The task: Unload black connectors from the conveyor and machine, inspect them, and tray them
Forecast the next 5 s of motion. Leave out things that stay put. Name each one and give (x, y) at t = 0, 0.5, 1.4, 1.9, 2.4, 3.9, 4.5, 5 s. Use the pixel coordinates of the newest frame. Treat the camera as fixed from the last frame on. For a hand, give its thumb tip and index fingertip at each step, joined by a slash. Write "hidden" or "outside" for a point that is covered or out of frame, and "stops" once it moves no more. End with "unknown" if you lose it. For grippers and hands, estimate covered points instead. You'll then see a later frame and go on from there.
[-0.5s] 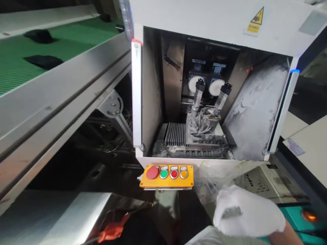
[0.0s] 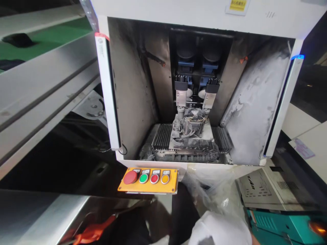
black connector: outside outside outside outside outside hidden (213, 82) (211, 82)
black connector: (181, 84) (181, 84) (181, 77) (170, 63) hidden hidden hidden hidden
black connector: (213, 86) (213, 86) (213, 81) (219, 64) outside hidden hidden hidden

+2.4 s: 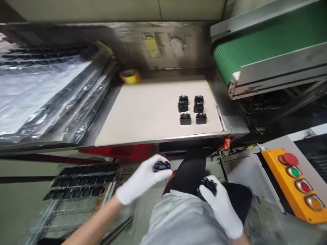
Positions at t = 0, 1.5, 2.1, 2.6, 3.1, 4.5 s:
left hand: (173, 170)/(169, 167) (287, 179)/(284, 168) unknown

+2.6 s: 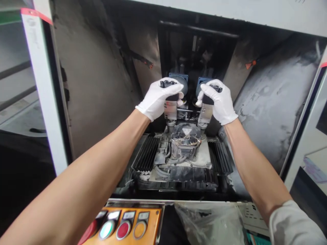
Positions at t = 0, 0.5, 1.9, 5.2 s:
black connector: (170, 90) (169, 96) (150, 109) hidden
black connector: (211, 94) (208, 98) (210, 118) hidden
left hand: (184, 79)/(178, 88) (180, 76)/(180, 86) outside unknown
right hand: (207, 77)/(206, 89) (208, 78)/(201, 86) (176, 204)/(168, 196) unknown

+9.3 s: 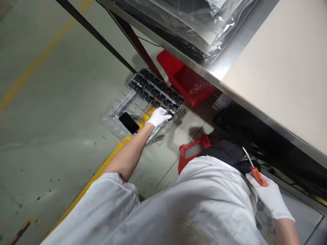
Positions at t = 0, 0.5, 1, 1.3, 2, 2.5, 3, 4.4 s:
orange air blow gun: (258, 177) (263, 193) outside outside outside stops
left hand: (172, 118)/(168, 115) (167, 118)/(167, 115) (241, 153)/(245, 147) outside outside outside outside outside
right hand: (247, 175)/(249, 173) (256, 189)/(259, 185) outside outside outside outside outside unknown

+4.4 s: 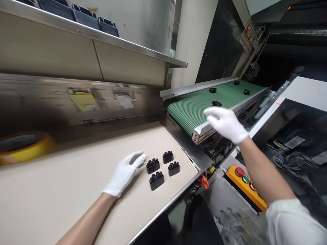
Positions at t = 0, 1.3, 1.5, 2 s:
black connector: (217, 103) hidden hidden (178, 99)
black connector: (213, 90) (205, 87) (206, 87) (169, 91)
left hand: (147, 153)/(144, 152) (138, 150)/(138, 155) (140, 151)/(139, 155) (137, 144)/(137, 144)
right hand: (205, 129)/(198, 125) (206, 88)/(207, 92) (204, 86)/(204, 87) (181, 101)/(167, 97)

